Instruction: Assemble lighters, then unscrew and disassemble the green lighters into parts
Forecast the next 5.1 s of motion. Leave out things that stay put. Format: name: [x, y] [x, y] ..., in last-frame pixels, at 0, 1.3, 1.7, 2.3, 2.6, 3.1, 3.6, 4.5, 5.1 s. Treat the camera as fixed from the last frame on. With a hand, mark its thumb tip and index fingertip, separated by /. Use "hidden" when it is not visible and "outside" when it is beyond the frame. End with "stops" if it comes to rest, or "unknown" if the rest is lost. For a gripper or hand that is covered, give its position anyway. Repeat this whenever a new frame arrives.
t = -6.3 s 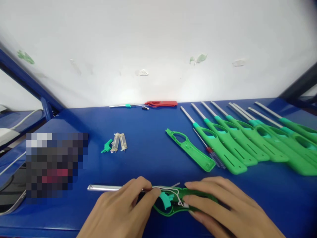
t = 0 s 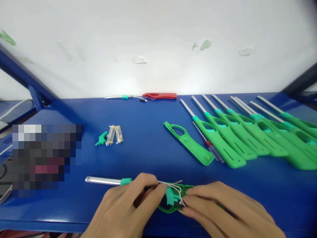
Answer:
left hand: [149, 196]/[165, 188] [165, 202]/[165, 176] [144, 186]/[165, 181] [164, 200]/[169, 192] [166, 203]/[169, 192] [167, 199]/[168, 190] [167, 200]/[167, 191] [166, 202]/[168, 191] [159, 209]/[166, 199]

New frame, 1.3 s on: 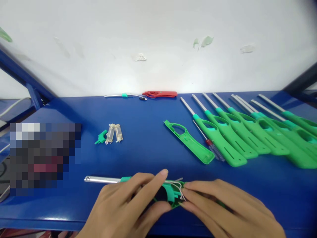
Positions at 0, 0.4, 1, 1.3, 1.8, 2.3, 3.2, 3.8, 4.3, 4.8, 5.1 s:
left hand: [165, 201]/[165, 174] [144, 185]/[165, 180] [164, 199]/[169, 191] [166, 201]/[169, 191] [167, 198]/[168, 188] [166, 199]/[167, 189] [166, 200]/[168, 190] [159, 208]/[166, 198] [135, 185]/[148, 183] [142, 188]/[158, 184] [135, 190]/[158, 187]

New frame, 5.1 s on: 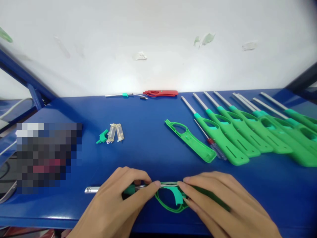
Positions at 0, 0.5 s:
left hand: [137, 189]/[160, 186] [133, 189]/[162, 178]
right hand: [196, 196]/[181, 188] [193, 198]/[176, 175]

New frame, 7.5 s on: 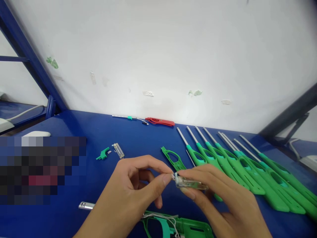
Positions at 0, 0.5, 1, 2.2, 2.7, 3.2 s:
clear plastic fuel tank: [191, 183] [192, 184] [190, 184] [191, 184] [190, 186] [187, 189]
tiny metal valve piece: [173, 177] [173, 179] [172, 178] [175, 179] [175, 181] [172, 190]
left hand: [176, 173]/[174, 179] [175, 174]/[172, 180] [173, 171]/[172, 174] [179, 178]/[177, 177] [184, 184]/[176, 184] [178, 188]/[148, 186]
right hand: [183, 188]/[177, 180] [182, 189]/[179, 180] [183, 190]/[179, 181] [182, 186]/[181, 182] [185, 188]/[184, 190] [185, 190]/[171, 187]

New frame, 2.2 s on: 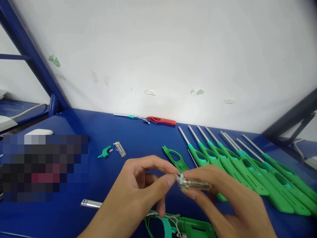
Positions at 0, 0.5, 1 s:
clear plastic fuel tank: [194, 184] [193, 185] [189, 189]
tiny metal valve piece: [177, 178] [177, 181] [175, 189]
left hand: [181, 177]/[180, 177] [187, 183]/[178, 184] [181, 188]/[150, 185]
right hand: [185, 186]/[183, 181] [187, 187]/[187, 189] [187, 190]/[173, 186]

